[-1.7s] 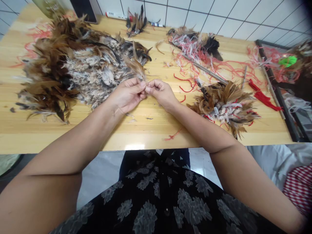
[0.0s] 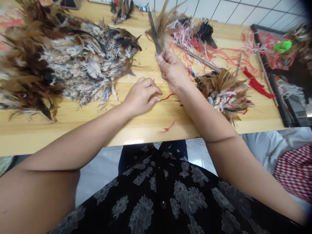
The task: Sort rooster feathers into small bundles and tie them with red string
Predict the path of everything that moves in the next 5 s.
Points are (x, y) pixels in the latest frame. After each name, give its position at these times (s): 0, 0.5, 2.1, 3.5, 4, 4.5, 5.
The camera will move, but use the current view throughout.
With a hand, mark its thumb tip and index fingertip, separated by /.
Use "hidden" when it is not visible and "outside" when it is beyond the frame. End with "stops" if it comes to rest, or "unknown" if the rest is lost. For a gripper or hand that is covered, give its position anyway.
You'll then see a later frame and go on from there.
small bundle of brown rooster feathers: (159, 36) (156, 43) (154, 52) (148, 55) (136, 62) stops
short red string: (168, 98) (156, 82) (155, 100) stops
left hand: (158, 100)/(159, 98) (150, 82)/(141, 82) (121, 73)/(110, 74) (132, 70)/(119, 72) (147, 79)/(133, 78) stops
right hand: (150, 55)/(159, 63) (136, 46)/(156, 66) (149, 66)/(153, 73) (144, 70)/(150, 78) (135, 75)/(144, 83) (132, 78)/(142, 84) (129, 79)/(145, 86)

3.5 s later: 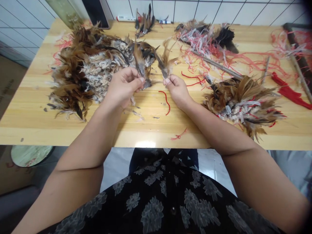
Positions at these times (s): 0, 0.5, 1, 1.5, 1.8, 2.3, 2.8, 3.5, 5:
small bundle of brown rooster feathers: (164, 64) (153, 71) (152, 73) (152, 72) (152, 73) (151, 74) (145, 70) stops
left hand: (149, 79)/(137, 81) (161, 86)/(149, 86) (161, 86)/(149, 84) (162, 87)/(150, 85) (163, 87)/(150, 86) (164, 86)/(152, 86) (159, 81)/(148, 85) stops
right hand: (160, 78)/(164, 85) (151, 83)/(159, 90) (148, 85)/(156, 91) (145, 86)/(159, 92) (147, 86)/(159, 92) (143, 89)/(157, 93) (144, 90)/(152, 91) (144, 89)/(154, 92) (143, 86)/(154, 88)

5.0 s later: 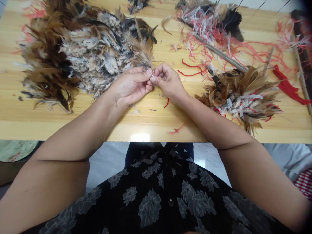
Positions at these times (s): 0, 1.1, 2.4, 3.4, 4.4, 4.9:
small bundle of brown rooster feathers: (144, 55) (141, 54) (148, 54) (154, 49) (156, 49) (163, 46)
short red string: (168, 102) (168, 102) (168, 102) (168, 102) (154, 71) (152, 65)
left hand: (158, 68)/(144, 75) (155, 67)/(141, 69) (157, 71)/(145, 71) (156, 71)/(144, 68) (148, 68)/(139, 62) (155, 63)/(146, 60)
right hand: (139, 75)/(151, 77) (141, 71)/(152, 78) (142, 72)/(151, 83) (153, 74)/(160, 76) (155, 66)/(161, 76) (160, 73)/(165, 74)

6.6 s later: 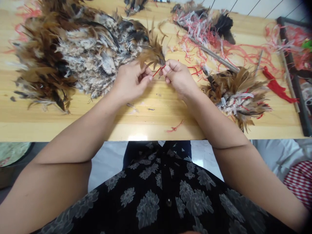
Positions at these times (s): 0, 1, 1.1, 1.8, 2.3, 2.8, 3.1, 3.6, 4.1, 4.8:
small bundle of brown rooster feathers: (155, 53) (147, 59) (151, 54) (151, 51) (151, 50) (151, 49) (149, 48) (153, 48) (152, 49) (149, 51)
short red string: (157, 71) (153, 75) (154, 72) (154, 74) (152, 75) (148, 79) (149, 80) (153, 69) (152, 76) (154, 74)
left hand: (153, 78)/(150, 79) (149, 74)/(141, 74) (151, 76)/(146, 77) (152, 75)/(149, 75) (150, 83)/(152, 72) (151, 87)/(149, 71) (149, 84)/(151, 72) (149, 76)/(148, 66) (151, 85)/(152, 69) (155, 82)/(150, 75)
right hand: (159, 66)/(164, 74) (146, 79)/(156, 80) (148, 78)/(156, 77) (147, 79)/(155, 79) (147, 79)/(154, 78) (146, 79)/(153, 80) (141, 77)/(153, 80) (143, 77)/(150, 77) (144, 73)/(151, 76) (145, 80)/(152, 77)

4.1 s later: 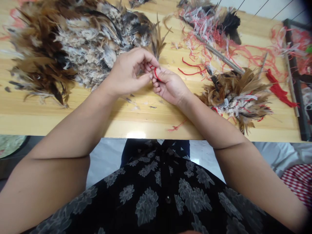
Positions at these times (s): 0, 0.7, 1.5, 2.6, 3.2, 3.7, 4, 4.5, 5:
small bundle of brown rooster feathers: (157, 44) (153, 46) (152, 43) (155, 44) (159, 49) (151, 49) (154, 56) (155, 59) (156, 62)
short red string: (156, 73) (158, 71) (154, 67) (152, 64) (152, 65) (151, 61) (153, 66) (154, 69) (155, 70)
left hand: (154, 82)/(156, 65) (158, 79)/(153, 72) (152, 73)/(151, 62) (157, 65)/(155, 67) (158, 66)/(155, 65) (150, 63)/(146, 57) (156, 68)/(150, 63) (161, 70)/(151, 66) (162, 68)/(152, 67)
right hand: (147, 69)/(155, 73) (148, 76)/(155, 74) (149, 73)/(156, 75) (150, 74)/(158, 76) (150, 71)/(157, 76) (155, 65)/(159, 71) (148, 70)/(157, 67) (154, 71)/(157, 71) (156, 72)/(161, 72)

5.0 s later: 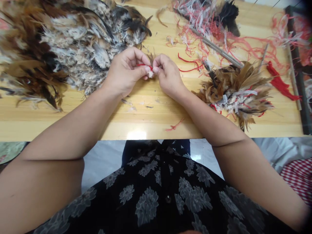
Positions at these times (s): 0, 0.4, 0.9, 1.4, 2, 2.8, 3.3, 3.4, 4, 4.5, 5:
small bundle of brown rooster feathers: (151, 59) (150, 60) (151, 68) (151, 67) (152, 66) (152, 66) (153, 64) (153, 64) (152, 68) (151, 65) (150, 66)
short red string: (150, 68) (150, 67) (151, 70) (149, 68) (148, 69) (149, 70) (147, 70) (146, 70) (150, 77) (148, 75) (148, 72)
left hand: (157, 66)/(147, 65) (156, 63)/(148, 63) (157, 71)/(148, 67) (156, 66)/(140, 68) (152, 65)/(140, 69) (154, 65)/(142, 68) (149, 66)/(138, 69) (147, 68)/(136, 70) (156, 66)/(139, 74) (158, 80)/(147, 77) (148, 78)/(144, 76)
right hand: (151, 70)/(156, 70) (149, 65)/(152, 66) (152, 69)/(155, 69) (156, 70)/(151, 74) (157, 71)/(152, 75) (157, 72)/(152, 79) (160, 73)/(156, 77) (158, 73)/(155, 77) (154, 77)/(150, 78) (151, 74)/(150, 81) (154, 73)/(150, 72)

